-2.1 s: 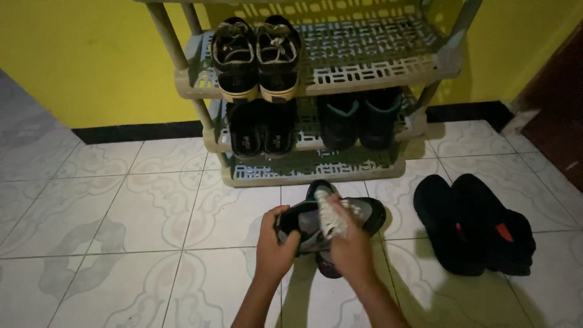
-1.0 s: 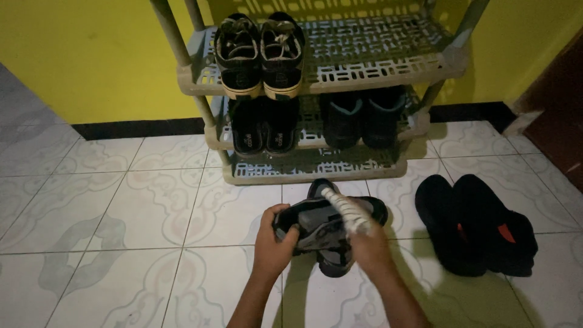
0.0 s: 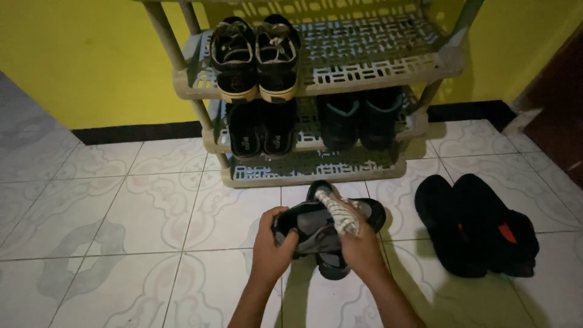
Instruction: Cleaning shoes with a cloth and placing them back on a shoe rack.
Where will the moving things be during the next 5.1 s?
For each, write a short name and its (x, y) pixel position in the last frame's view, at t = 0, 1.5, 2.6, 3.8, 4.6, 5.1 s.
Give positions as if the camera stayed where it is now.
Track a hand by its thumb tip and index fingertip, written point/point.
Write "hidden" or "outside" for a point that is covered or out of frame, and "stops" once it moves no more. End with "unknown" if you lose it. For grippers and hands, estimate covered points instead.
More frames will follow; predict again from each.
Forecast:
white checked cloth: (341, 212) (372, 208) (370, 209) (335, 218) (360, 212) (397, 195)
right hand: (342, 230)/(334, 199) (370, 227)/(368, 195) (372, 228)/(369, 194) (341, 244)/(326, 200) (360, 233)/(352, 197) (393, 214)/(399, 209)

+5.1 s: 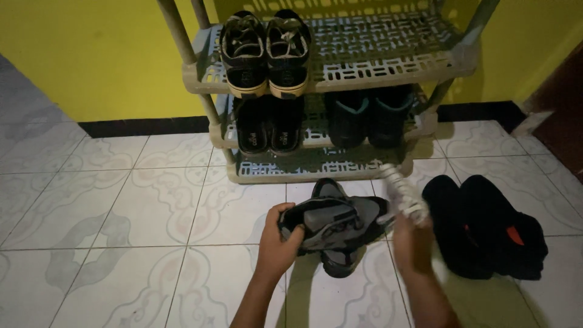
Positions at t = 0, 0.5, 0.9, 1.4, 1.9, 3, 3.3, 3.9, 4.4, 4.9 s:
white checked cloth: (404, 195) (364, 211) (336, 225) (370, 207) (343, 219) (350, 214) (377, 205) (347, 217) (375, 211) (347, 217)
right hand: (399, 214)/(405, 209) (365, 235)/(355, 195) (335, 234)/(330, 205) (379, 224)/(370, 190) (350, 244)/(338, 200) (350, 231)/(345, 212) (382, 217)/(378, 188) (344, 230)/(333, 200) (374, 232)/(368, 194) (349, 236)/(335, 200)

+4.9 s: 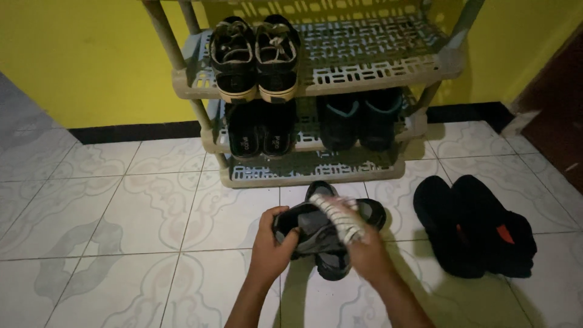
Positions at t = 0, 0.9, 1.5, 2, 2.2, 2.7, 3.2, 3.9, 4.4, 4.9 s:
white checked cloth: (340, 217) (337, 216) (372, 206) (329, 220) (347, 207) (355, 218) (381, 230) (364, 230) (318, 261) (371, 223)
left hand: (294, 230)/(285, 210) (294, 231)/(284, 210) (295, 230)/(286, 210) (295, 232)/(285, 211) (295, 231)/(284, 210) (313, 257)/(289, 210) (307, 241)/(281, 214) (310, 230)/(287, 216) (306, 223)/(282, 215) (308, 220)/(284, 211)
right hand: (342, 235)/(328, 201) (339, 232)/(330, 199) (370, 226)/(364, 191) (336, 244)/(321, 200) (347, 225)/(343, 193) (357, 242)/(350, 199) (385, 261)/(379, 237) (367, 259)/(359, 207) (325, 285)/(307, 240) (369, 248)/(372, 204)

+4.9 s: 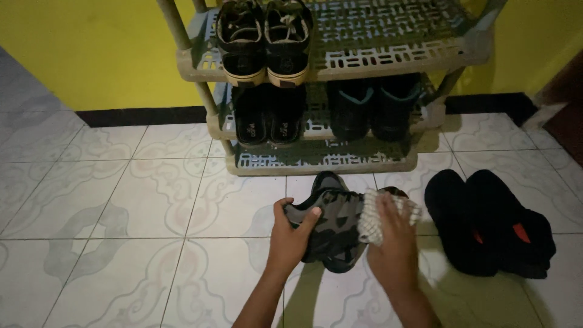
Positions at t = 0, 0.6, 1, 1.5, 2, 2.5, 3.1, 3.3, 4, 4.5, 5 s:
grey and black sneaker: (343, 221) (344, 220) (343, 221) (343, 218) (343, 220) (343, 218) (343, 221) (344, 221) (349, 214) (383, 205) (400, 202)
white checked cloth: (383, 216) (330, 244) (384, 214) (332, 241) (390, 209) (334, 238) (381, 215) (357, 226) (396, 244) (399, 237) (432, 220)
left hand: (317, 211)/(292, 200) (312, 208)/(292, 202) (314, 209)/(294, 202) (311, 207)/(292, 203) (313, 206)/(293, 202) (311, 204)/(290, 202) (311, 206)/(292, 201) (311, 207)/(291, 203) (315, 206)/(296, 207) (380, 248)/(344, 236) (392, 265)/(371, 215)
right hand: (379, 241)/(385, 196) (352, 276)/(321, 227) (390, 241)/(381, 197) (341, 273)/(320, 222) (394, 234)/(392, 189) (347, 269)/(321, 216) (378, 240)/(374, 191) (366, 256)/(346, 205) (392, 270)/(387, 225) (393, 238)/(411, 215) (415, 225)/(431, 203)

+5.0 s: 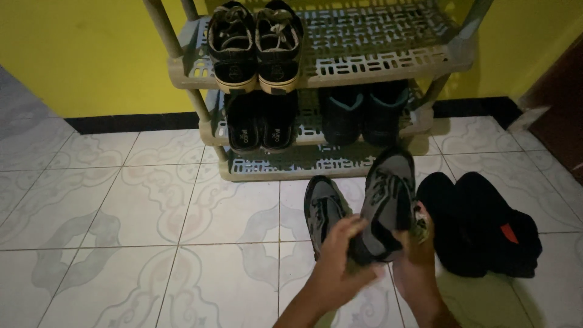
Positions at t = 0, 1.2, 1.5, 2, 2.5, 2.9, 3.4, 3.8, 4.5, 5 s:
grey and black sneaker: (387, 206) (348, 230) (340, 229) (342, 229) (343, 229) (343, 229) (343, 229) (343, 229) (342, 231) (343, 234)
grey and black sneaker: (328, 224) (313, 232) (305, 232) (306, 232) (307, 230) (306, 232) stops
white checked cloth: (419, 223) (376, 233) (367, 233) (372, 233) (380, 231) (402, 224) (395, 243) (395, 247) (401, 249) (401, 249)
left hand: (380, 269)/(359, 219) (312, 250)/(294, 232) (303, 249)/(287, 230) (305, 247)/(286, 228) (306, 245)/(287, 225) (306, 248)/(287, 228) (306, 248)/(286, 228) (305, 249)/(286, 226) (303, 249)/(283, 225) (305, 253)/(286, 226)
right hand: (403, 229)/(418, 207) (368, 241)/(369, 219) (358, 239)/(360, 217) (355, 234)/(363, 226) (376, 236)/(377, 230) (404, 229)/(406, 217) (395, 264)/(386, 238) (376, 258)/(378, 234) (352, 241)/(366, 224) (356, 256)/(353, 239)

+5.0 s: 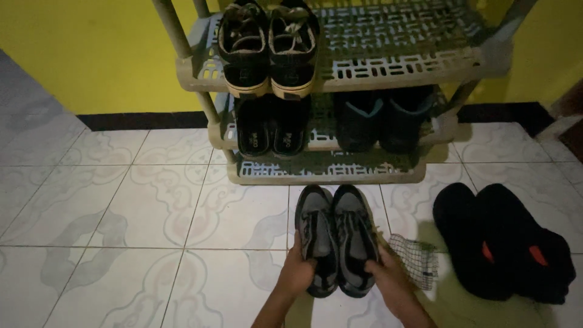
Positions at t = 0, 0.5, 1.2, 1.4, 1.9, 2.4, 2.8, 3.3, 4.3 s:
grey and black sneaker: (353, 241) (365, 235) (397, 191) (416, 175) (451, 59) (446, 18) (438, 18) (433, 16) outside
grey and black sneaker: (316, 241) (321, 232) (341, 187) (356, 169) (370, 72) (374, 38) (379, 22) (374, 27) outside
left hand: (314, 259)/(295, 230) (316, 258)/(296, 221) (329, 223)/(301, 178) (346, 203)/(310, 149) (352, 108)/(349, 99) (364, 21)/(355, 37) outside/(351, 23) outside (469, 9)/outside
right hand: (367, 264)/(364, 246) (377, 263)/(386, 245) (411, 236)/(413, 215) (438, 215)/(442, 188) (482, 84)/(468, 75) (476, 0)/(476, 8) outside/(464, 8) outside (472, 10)/outside

